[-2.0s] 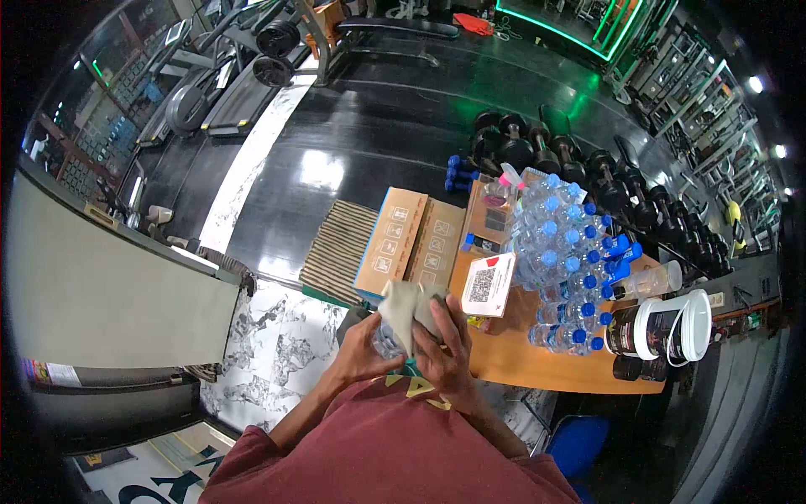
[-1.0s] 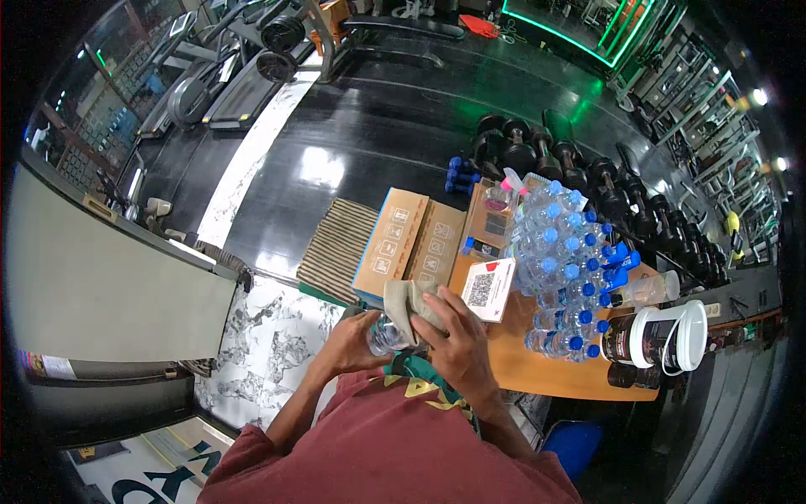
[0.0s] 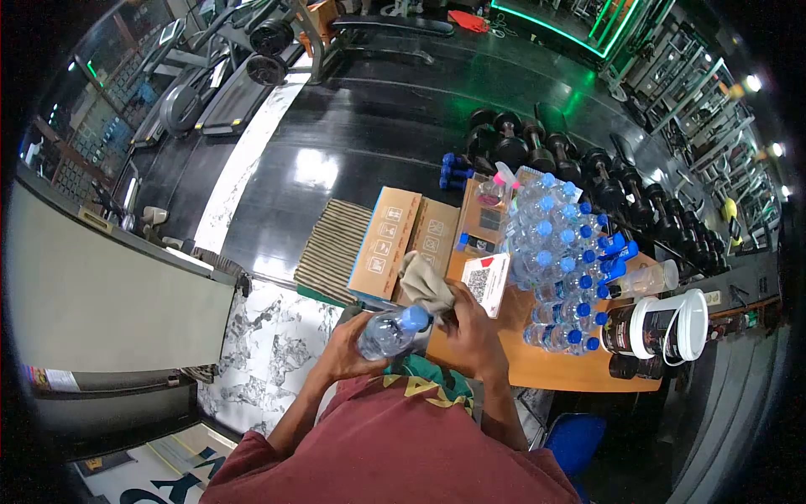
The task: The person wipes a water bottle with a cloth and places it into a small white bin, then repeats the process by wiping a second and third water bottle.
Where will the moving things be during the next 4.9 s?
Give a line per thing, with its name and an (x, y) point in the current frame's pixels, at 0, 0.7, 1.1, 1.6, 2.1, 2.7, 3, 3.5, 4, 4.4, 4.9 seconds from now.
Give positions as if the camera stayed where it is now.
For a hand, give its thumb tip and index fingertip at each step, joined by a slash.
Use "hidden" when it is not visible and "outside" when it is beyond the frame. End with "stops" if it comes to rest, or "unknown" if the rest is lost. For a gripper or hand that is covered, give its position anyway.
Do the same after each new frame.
beige cleaning cloth: (426, 285) (442, 285) (437, 282) (443, 294) (425, 311) (449, 303) (458, 300) (472, 303) (495, 333) (469, 374) (400, 457)
clear water bottle with light blue cap: (389, 333) (390, 332) (390, 333) (391, 333) (389, 336) (383, 308) (396, 305) (404, 295) (407, 289) (403, 310) (392, 380)
left hand: (388, 357)/(383, 317) (388, 360)/(385, 319) (388, 358)/(382, 316) (389, 358)/(383, 314) (392, 360)/(388, 315) (388, 313)/(395, 299) (366, 278)/(413, 287) (370, 255)/(429, 281) (378, 244)/(432, 279) (386, 258)/(428, 309) (407, 328)/(415, 389)
right hand: (446, 314)/(441, 285) (445, 323)/(446, 289) (441, 314)/(446, 288) (442, 324)/(450, 297) (444, 332)/(446, 302) (453, 318)/(454, 302) (460, 314)/(461, 298) (478, 316)/(477, 305) (503, 345)/(513, 336) (474, 389)/(491, 383) (398, 472)/(415, 465)

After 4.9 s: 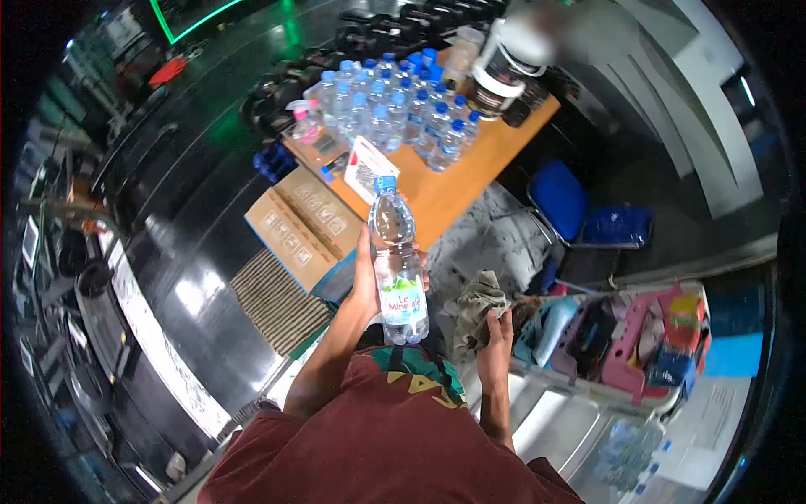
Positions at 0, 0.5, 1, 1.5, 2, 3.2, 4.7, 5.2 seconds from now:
beige cleaning cloth: (479, 306) (541, 368) (563, 453) (578, 483) (586, 476) (586, 479) (494, 306) (442, 223)
clear water bottle with light blue cap: (397, 263) (489, 297) (571, 379) (628, 450) (589, 487) (598, 496) (598, 496) hidden
left hand: (358, 226)/(415, 248) (493, 255)/(527, 298) (613, 360)/(610, 398) (635, 485)/(652, 465) outside/(618, 503) (610, 503)/outside (391, 283)/(393, 273) (393, 203)/(390, 192)
right hand: (492, 313)/(493, 298) (549, 381)/(552, 369) (569, 464)/(571, 455) (577, 492)/(580, 484) (586, 492)/(592, 484) (589, 489)/(587, 490) (507, 311)/(503, 299) (453, 222)/(450, 212)

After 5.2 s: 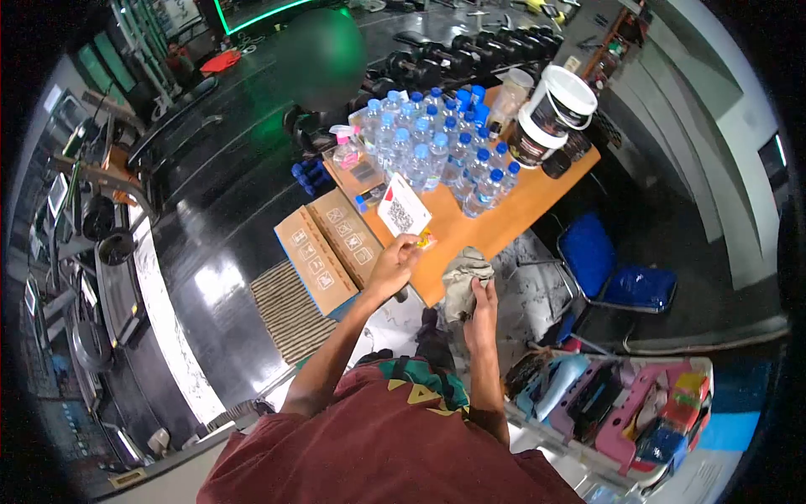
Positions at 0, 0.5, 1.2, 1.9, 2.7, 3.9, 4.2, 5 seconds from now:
beige cleaning cloth: (465, 280) (484, 218) (500, 231) (435, 291) (440, 291) (430, 255) (431, 242) (431, 253)
clear water bottle with light blue cap: (417, 169) (417, 169) (470, 195) (483, 312) (426, 325) (416, 307) stops
left hand: (421, 252)/(419, 240) (430, 160)/(422, 139) (488, 179)/(481, 164) (502, 346)/(480, 300) (441, 346)/(423, 312) (432, 319)/(414, 288) (428, 326)/(410, 293) (438, 326)/(417, 304)
right hand: (476, 281)/(475, 269) (492, 215)/(486, 208) (505, 225)/(506, 218) (468, 306)/(460, 293) (471, 305)/(457, 286) (462, 255)/(456, 236) (452, 262)/(443, 244) (452, 274)/(441, 254)

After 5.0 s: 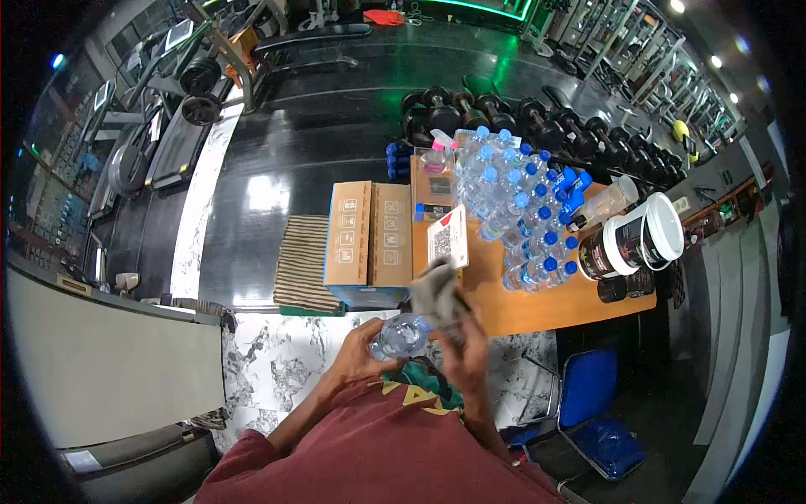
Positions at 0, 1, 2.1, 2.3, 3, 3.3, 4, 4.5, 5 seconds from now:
beige cleaning cloth: (437, 295) (503, 355) outside outside outside outside outside outside outside
clear water bottle with light blue cap: (402, 336) (430, 366) (416, 488) (446, 494) (468, 503) outside (460, 502) (448, 499) outside
left hand: (401, 361)/(398, 330) (410, 385)/(431, 357) (451, 490)/(453, 490) (470, 484)/(456, 493) (495, 500)/outside outside (493, 503)/outside outside outside
right hand: (442, 325)/(445, 302) (482, 379)/(495, 362) outside outside outside outside outside outside outside

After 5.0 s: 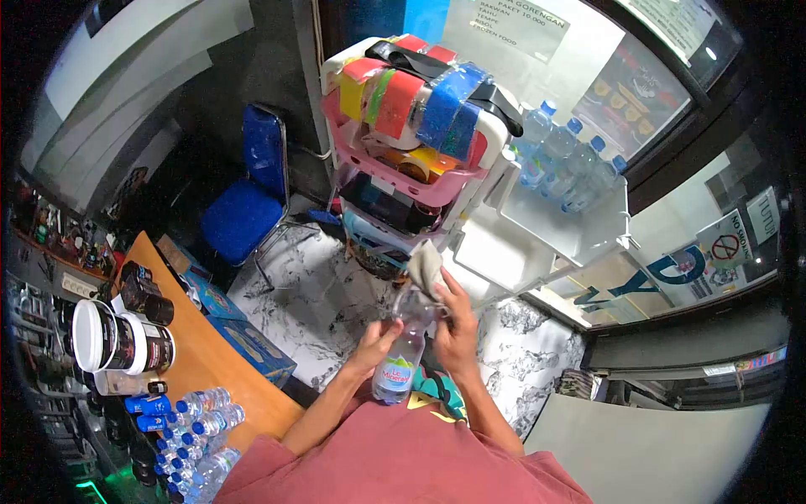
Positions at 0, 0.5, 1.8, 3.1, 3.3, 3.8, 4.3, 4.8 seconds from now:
beige cleaning cloth: (426, 268) (442, 280) (386, 292) (359, 301) (358, 339) (370, 306) (353, 301) (275, 348)
clear water bottle with light blue cap: (404, 338) (399, 328) (384, 350) (371, 359) (363, 344) (375, 339) (363, 346) (319, 383)
left hand: (392, 316)/(410, 322) (391, 304)/(411, 312) (375, 321)/(393, 320) (357, 335)/(369, 330) (334, 335)/(357, 321) (356, 324)/(369, 316) (341, 330)/(354, 319) (289, 374)/(301, 360)
right hand: (448, 313)/(442, 288) (454, 315)/(451, 294) (410, 331)/(398, 308) (388, 331)/(374, 316) (393, 345)/(378, 336) (388, 324)/(386, 309) (368, 317)/(361, 286) (301, 349)/(291, 338)

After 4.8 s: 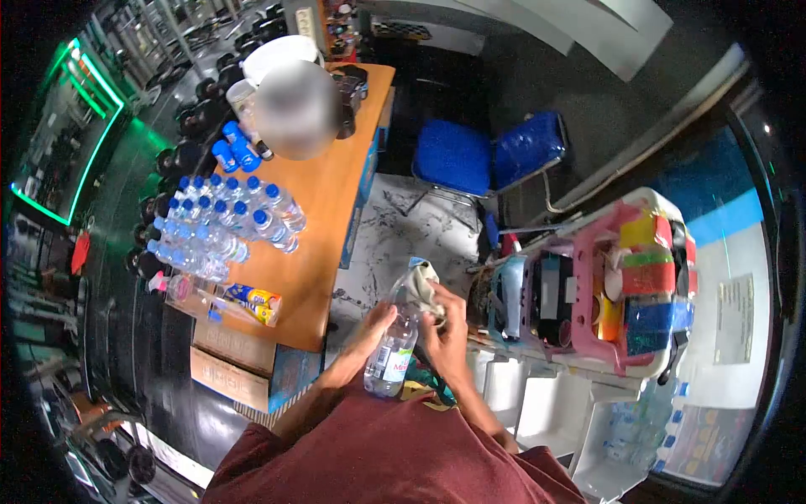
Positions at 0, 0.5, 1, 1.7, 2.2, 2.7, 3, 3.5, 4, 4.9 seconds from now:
beige cleaning cloth: (419, 287) (352, 265) (311, 281) (264, 267) (272, 249) (307, 252) (313, 244) (256, 277) (269, 255) (278, 328)
clear water bottle with light blue cap: (395, 335) (332, 325) (303, 324) (301, 324) (312, 320) (269, 276) (269, 263) (266, 266) (277, 279) (250, 281)
left hand: (391, 305)/(406, 307) (317, 304)/(333, 297) (279, 309)/(310, 303) (274, 306)/(302, 297) (287, 295)/(310, 292) (236, 284)/(251, 264) (277, 293)/(247, 270) (244, 295)/(259, 265) (249, 296)/(283, 277) (237, 298)/(269, 281)
right hand: (432, 312)/(439, 300) (358, 292)/(368, 264) (325, 295)/(322, 284) (287, 281)/(283, 272) (294, 270)/(289, 260) (321, 251)/(313, 243) (324, 249)/(313, 241) (288, 302)/(273, 297) (295, 275)/(290, 263) (304, 337)/(292, 324)

